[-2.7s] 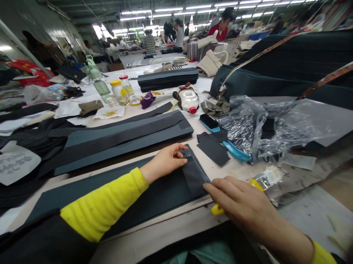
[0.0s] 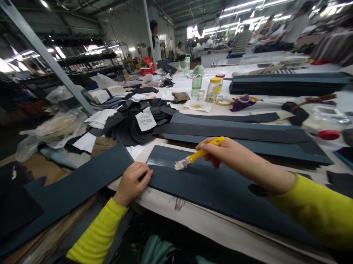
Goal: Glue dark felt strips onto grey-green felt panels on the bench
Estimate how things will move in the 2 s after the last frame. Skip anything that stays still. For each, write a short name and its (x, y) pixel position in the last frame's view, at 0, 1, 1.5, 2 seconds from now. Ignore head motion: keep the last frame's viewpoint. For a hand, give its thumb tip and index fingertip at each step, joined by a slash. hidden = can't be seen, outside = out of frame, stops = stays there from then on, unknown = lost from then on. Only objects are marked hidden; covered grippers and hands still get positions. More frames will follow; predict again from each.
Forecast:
yellow-handled glue brush: (197, 155) hidden hidden outside
left hand: (150, 171)/(151, 175) (152, 173)/(151, 174) (132, 162)/(132, 159) (227, 137)/(231, 131)

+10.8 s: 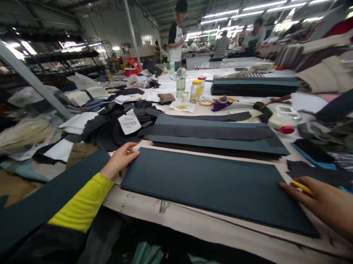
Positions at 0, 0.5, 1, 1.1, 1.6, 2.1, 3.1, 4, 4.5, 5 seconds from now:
yellow-handled glue brush: hidden (318, 198) outside outside outside outside outside outside outside (208, 146)
grey-green felt panel: (207, 185) (197, 181) (209, 180) stops
short dark felt strip: hidden hidden hidden hidden outside outside (303, 195) (290, 191) (291, 197) (283, 190)
left hand: (141, 153)/(137, 147) (140, 156)/(136, 153) (199, 168)/(198, 157) (228, 182)/(229, 169) (266, 207)/(265, 186) (265, 206)/(265, 186) (292, 183)/(288, 169) (278, 177)/(282, 166) (298, 207)/(283, 189) (139, 177)/(142, 175)

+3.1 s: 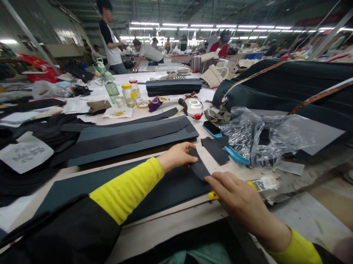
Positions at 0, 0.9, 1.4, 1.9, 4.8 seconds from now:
yellow-handled glue brush: (247, 187) (244, 184) (240, 188) (114, 158) hidden
left hand: (198, 159)/(197, 148) (195, 157)/(197, 146) (205, 175)/(198, 165) (39, 235)/(50, 227) (135, 151)/(138, 148)
right hand: (219, 185)/(207, 179) (214, 180)/(206, 180) (209, 186)/(206, 183) (95, 157)/(105, 164) unknown

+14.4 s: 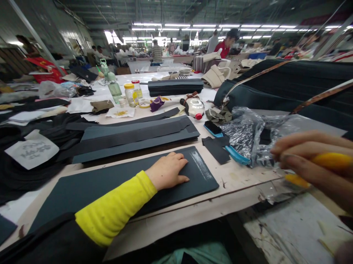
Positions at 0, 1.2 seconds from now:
yellow-handled glue brush: (301, 178) (268, 180)
short dark felt strip: (217, 151) (222, 166)
right hand: (279, 163)/(264, 164) (234, 179)/(232, 180)

